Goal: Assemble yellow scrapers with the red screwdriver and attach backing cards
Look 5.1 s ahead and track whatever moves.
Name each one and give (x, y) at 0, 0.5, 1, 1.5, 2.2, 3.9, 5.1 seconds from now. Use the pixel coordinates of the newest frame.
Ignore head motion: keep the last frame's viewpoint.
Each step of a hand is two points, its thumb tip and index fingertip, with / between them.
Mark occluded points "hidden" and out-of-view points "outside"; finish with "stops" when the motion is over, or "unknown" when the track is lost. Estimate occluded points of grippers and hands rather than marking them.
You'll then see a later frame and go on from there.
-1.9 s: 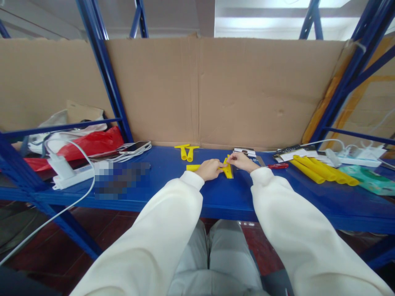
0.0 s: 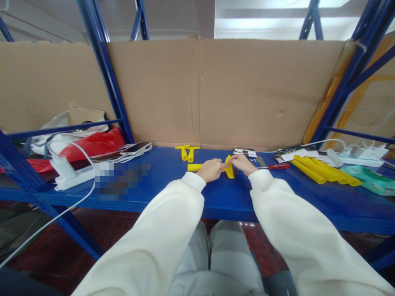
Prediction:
yellow scraper: (218, 168) (218, 166) (215, 165) (214, 165) (208, 160) stops
left hand: (222, 169)/(228, 167) (221, 167)/(227, 164) (218, 166)/(223, 156) (217, 166)/(222, 157) (214, 159)/(216, 149) stops
right hand: (229, 161)/(229, 163) (228, 159)/(230, 158) (222, 164)/(225, 163) (221, 164)/(225, 163) (235, 154)/(235, 155) (259, 163)/(257, 159) (247, 157)/(244, 157)

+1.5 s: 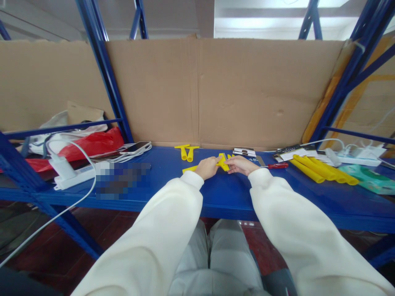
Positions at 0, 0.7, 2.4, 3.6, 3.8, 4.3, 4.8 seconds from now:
yellow scraper: (214, 164) (207, 159) (207, 160) (208, 161) (208, 161) (217, 162) (217, 160)
left hand: (216, 165)/(222, 157) (213, 158)/(215, 148) (212, 159)/(216, 150) (214, 160)/(217, 150) (214, 160)/(217, 151) (226, 159)/(229, 153) (224, 162)/(224, 163)
right hand: (220, 163)/(224, 163) (235, 154)/(235, 155) (259, 162)/(256, 159) (247, 156)/(243, 157) (246, 156)/(243, 156) (244, 156)/(241, 156) (232, 155)/(232, 156)

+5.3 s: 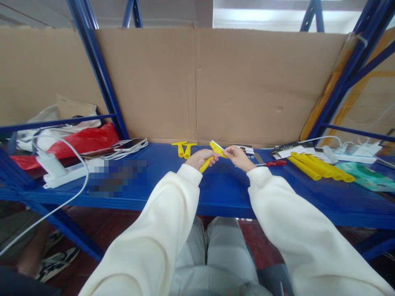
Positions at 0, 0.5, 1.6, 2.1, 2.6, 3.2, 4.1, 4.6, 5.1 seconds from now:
yellow scraper: (212, 156) (212, 156) (212, 156) (212, 156) (210, 156) (210, 157) (211, 156) (215, 156) (203, 153)
left hand: (219, 157)/(218, 155) (219, 157)/(219, 155) (219, 157)/(219, 155) (218, 156)/(217, 155) (218, 156)/(217, 153) (220, 154)/(219, 153) (222, 155)/(219, 154) (219, 157)/(218, 158) (208, 157)/(207, 155)
right hand: (223, 153)/(224, 153) (224, 153)/(225, 154) (225, 154)/(223, 157) (223, 153)/(222, 155) (221, 152)/(223, 154) (223, 151)/(224, 152) (222, 152)/(224, 149) (221, 155)/(225, 153) (253, 153)/(250, 152)

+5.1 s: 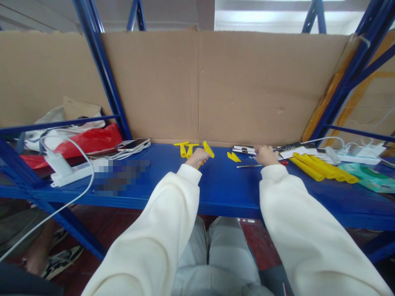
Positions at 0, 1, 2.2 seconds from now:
red-handled screwdriver: (267, 164) (245, 166) (237, 162)
right hand: (254, 154)/(252, 152) (252, 168)/(250, 166) (244, 166)/(243, 166)

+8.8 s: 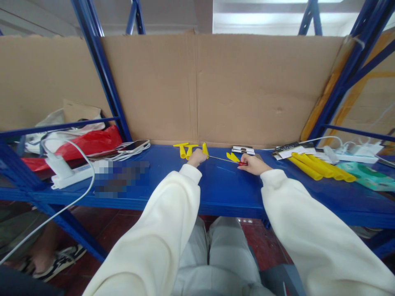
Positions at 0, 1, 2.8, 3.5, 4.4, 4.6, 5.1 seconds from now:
yellow scraper: (202, 154) (202, 154) (202, 153) (202, 154) (202, 154) (197, 156) (199, 162)
red-handled screwdriver: (236, 163) (236, 163) (236, 162) (236, 162) (235, 162) (239, 161) (246, 164)
right hand: (238, 167)/(241, 164) (238, 167)/(240, 165) (238, 166)/(240, 168) (238, 166)/(240, 168) (238, 165)/(241, 167) (242, 165)/(244, 165) (252, 168)/(251, 165)

